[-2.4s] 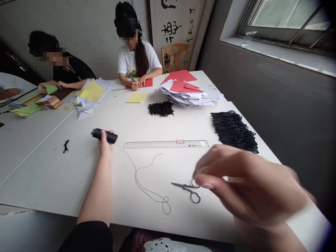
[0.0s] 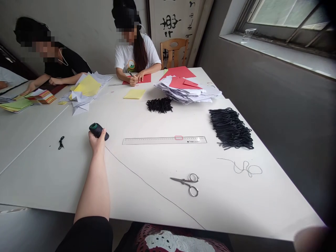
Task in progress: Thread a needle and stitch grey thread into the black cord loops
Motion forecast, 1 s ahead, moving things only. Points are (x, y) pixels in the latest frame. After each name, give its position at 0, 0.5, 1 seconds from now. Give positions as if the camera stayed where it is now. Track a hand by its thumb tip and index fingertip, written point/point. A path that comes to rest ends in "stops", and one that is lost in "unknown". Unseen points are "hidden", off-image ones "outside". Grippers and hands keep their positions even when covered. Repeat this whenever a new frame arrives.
dark thread spool with green core: (93, 137) (103, 132) (103, 132)
long grey spool thread: hidden (165, 197) (144, 159)

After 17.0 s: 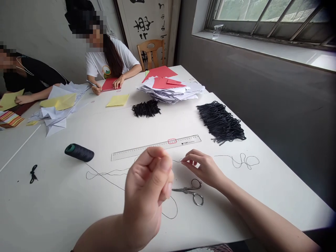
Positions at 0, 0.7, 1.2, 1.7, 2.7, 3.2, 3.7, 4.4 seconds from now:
long grey spool thread: (118, 172) (130, 170) (136, 168) (143, 174) (135, 170) (134, 173) (132, 177) (130, 173)
cut length of grey thread: (243, 160) (243, 160) (243, 160) (243, 160) (243, 160) hidden hidden (171, 178)
left hand: (167, 155)/(166, 165) (197, 170)/(195, 179) unknown
right hand: (185, 162)/(183, 164) (185, 163)/(183, 165) (185, 162)/(183, 164) (188, 157)/(186, 160) (187, 162)/(185, 165) (223, 155)/(223, 154) (209, 170)/(209, 172) (171, 147)/(174, 151)

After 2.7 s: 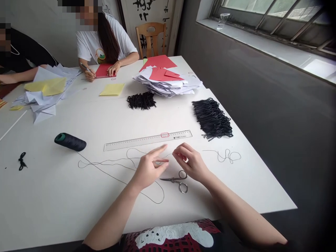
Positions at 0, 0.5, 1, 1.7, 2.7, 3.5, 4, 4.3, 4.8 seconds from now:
long grey spool thread: (126, 161) (125, 164) (122, 168) (121, 164) stops
cut length of grey thread: (228, 155) hidden hidden (159, 169) (157, 167) stops
left hand: (167, 162)/(168, 146) (166, 155)/(167, 158) (162, 141)/(165, 140) (163, 146)/(169, 147) (162, 146)/(167, 150) (163, 146)/(168, 154) (159, 146)/(162, 147) (161, 145)/(165, 149) (162, 146)/(165, 150)
right hand: (176, 156)/(174, 159) (210, 150)/(210, 150) (193, 164)/(193, 166) (161, 142)/(165, 145) (159, 143)/(160, 148) (160, 143)/(162, 148) (160, 138)/(159, 142) (159, 143)/(158, 144) (159, 144)/(161, 148)

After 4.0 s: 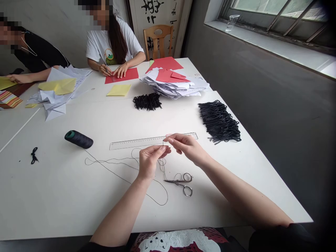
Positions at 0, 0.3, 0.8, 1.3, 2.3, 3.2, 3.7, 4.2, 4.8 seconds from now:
long grey spool thread: (128, 162) (128, 162) (129, 162) (130, 162) (152, 177) (152, 174) (151, 173) (150, 172) (148, 172)
cut length of grey thread: (163, 166) (163, 166) (165, 167) (184, 144) (214, 157) (228, 137) (242, 140) (232, 150) (219, 157)
left hand: (166, 146)/(168, 148) (167, 146)/(171, 150) (169, 147)/(171, 151) (176, 156)/(177, 160) (152, 162)/(152, 149) (180, 158)/(177, 161) (175, 161)/(173, 163) (174, 162)/(170, 163) (174, 159)/(171, 161)
right hand: (167, 139)/(165, 143) (165, 144)/(164, 144) (165, 144)/(167, 149) (208, 110)/(211, 116) (300, 94)/(309, 102) (329, 102)/outside unknown

